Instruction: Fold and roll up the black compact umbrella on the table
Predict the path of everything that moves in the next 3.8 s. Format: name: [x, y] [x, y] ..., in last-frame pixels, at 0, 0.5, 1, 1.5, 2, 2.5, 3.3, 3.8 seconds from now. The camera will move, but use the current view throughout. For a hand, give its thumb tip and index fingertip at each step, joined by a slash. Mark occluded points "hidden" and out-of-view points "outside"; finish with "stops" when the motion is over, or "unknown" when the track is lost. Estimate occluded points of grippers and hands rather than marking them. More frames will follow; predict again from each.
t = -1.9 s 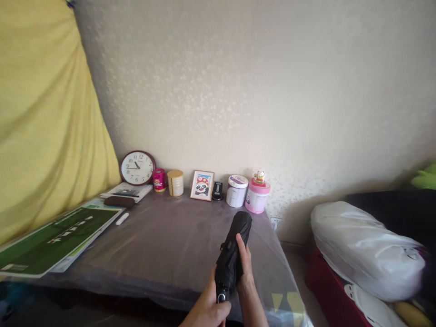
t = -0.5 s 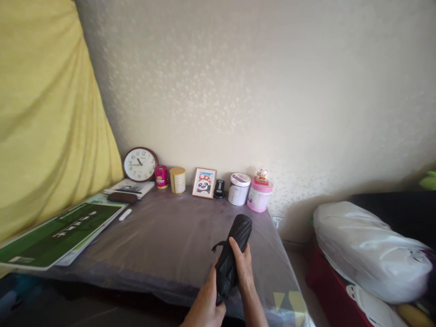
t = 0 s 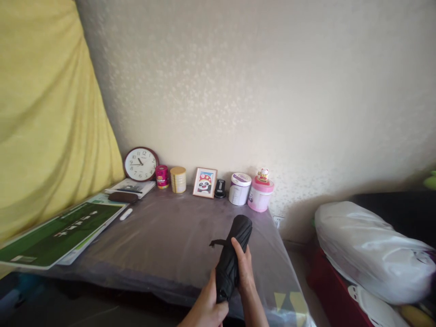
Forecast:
black compact umbrella: [232, 257] [232, 256] [229, 251] [227, 251] [228, 251] [227, 251] [222, 254] [227, 253]
left hand: [225, 304]/[220, 259] [216, 297]/[217, 254] [222, 279]/[216, 245] [211, 282]/[220, 252] [212, 281]/[223, 255] [211, 283]/[219, 257] [207, 278]/[208, 255] [200, 293]/[215, 258]
right hand: [234, 240]/[235, 236] [233, 240]/[233, 236] [231, 242]/[233, 238] [230, 251]/[230, 241] [235, 258]/[234, 259] [226, 249]/[223, 248] [223, 249]/[216, 242] [243, 250]/[239, 245]

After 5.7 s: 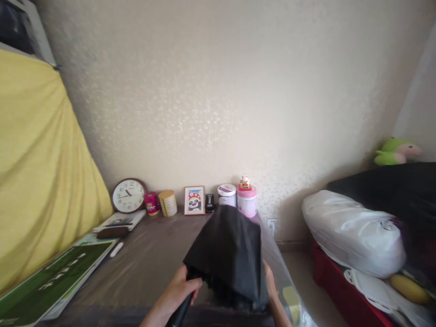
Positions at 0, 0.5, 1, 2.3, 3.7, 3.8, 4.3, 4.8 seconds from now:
black compact umbrella: [226, 258] [224, 258] [225, 258] [236, 266] [234, 270] [234, 269] [236, 269] [232, 267]
left hand: [202, 279]/[200, 275] [206, 285]/[199, 288] [217, 292]/[217, 277] [211, 313]/[219, 271] [218, 322]/[225, 272] [218, 321]/[225, 272] [216, 313]/[221, 269] [216, 316]/[220, 271]

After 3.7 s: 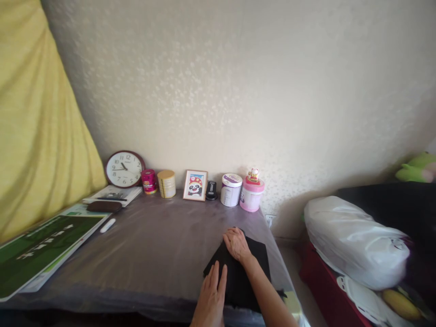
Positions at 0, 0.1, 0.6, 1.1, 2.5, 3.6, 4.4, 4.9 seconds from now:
left hand: [212, 319]/[224, 267] [213, 319]/[224, 267] [213, 311]/[221, 265] [212, 314]/[219, 267] [212, 302]/[212, 269] [214, 319]/[223, 267] [213, 313]/[219, 267] [213, 316]/[218, 268]
right hand: [225, 235]/[222, 239] [231, 229]/[228, 230] [264, 257]/[264, 259] [240, 244]/[238, 245] [221, 240]/[221, 237] [224, 234]/[219, 237] [260, 257]/[260, 259] [235, 237]/[234, 238]

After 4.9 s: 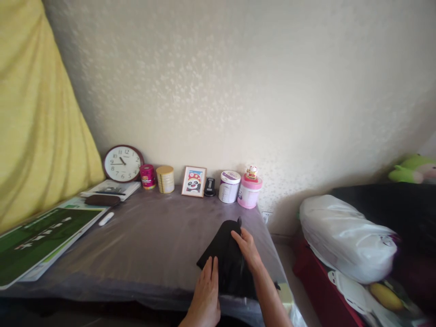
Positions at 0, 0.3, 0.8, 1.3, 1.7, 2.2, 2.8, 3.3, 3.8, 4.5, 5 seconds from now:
left hand: [210, 305]/[215, 260] [208, 303]/[214, 264] [211, 287]/[212, 268] [209, 296]/[219, 259] [209, 299]/[218, 256] [208, 296]/[217, 257] [207, 292]/[213, 254] [208, 294]/[214, 254] [208, 297]/[213, 258] [211, 295]/[221, 264] [207, 299]/[218, 258]
right hand: [233, 231]/[231, 232] [221, 231]/[222, 229] [215, 234]/[211, 235] [214, 248]/[208, 249] [222, 224]/[217, 226] [224, 235]/[219, 231] [254, 238]/[251, 245] [252, 232]/[247, 236] [228, 218]/[225, 220] [216, 227]/[213, 229] [214, 246]/[209, 248]

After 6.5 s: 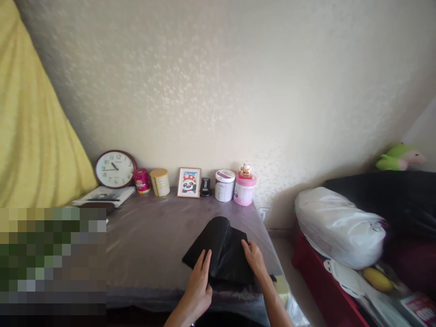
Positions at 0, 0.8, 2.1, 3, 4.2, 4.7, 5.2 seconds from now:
black compact umbrella: [217, 252] [215, 251] [211, 249] [212, 248] [228, 253] [220, 251] [226, 254]
left hand: [202, 287]/[209, 251] [205, 293]/[210, 255] [200, 298]/[211, 255] [197, 288]/[207, 250] [202, 275]/[202, 250] [210, 284]/[204, 249] [207, 291]/[208, 253]
right hand: [245, 241]/[244, 246] [223, 220]/[222, 221] [205, 243]/[201, 245] [232, 236]/[228, 229] unknown

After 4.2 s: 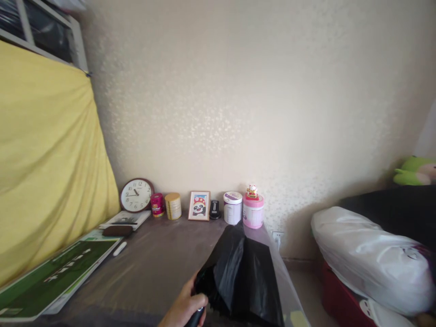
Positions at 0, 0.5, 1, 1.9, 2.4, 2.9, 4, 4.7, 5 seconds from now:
black compact umbrella: [235, 275] [229, 276] [235, 279] [234, 282] [230, 283] [231, 281] [237, 284] [233, 282] [232, 284]
left hand: [209, 297]/[209, 272] [218, 314]/[212, 274] [215, 323]/[217, 277] outside/[220, 292] [215, 323]/[215, 291] outside/[223, 285] outside/[229, 285] outside/[224, 290] outside/[222, 292]

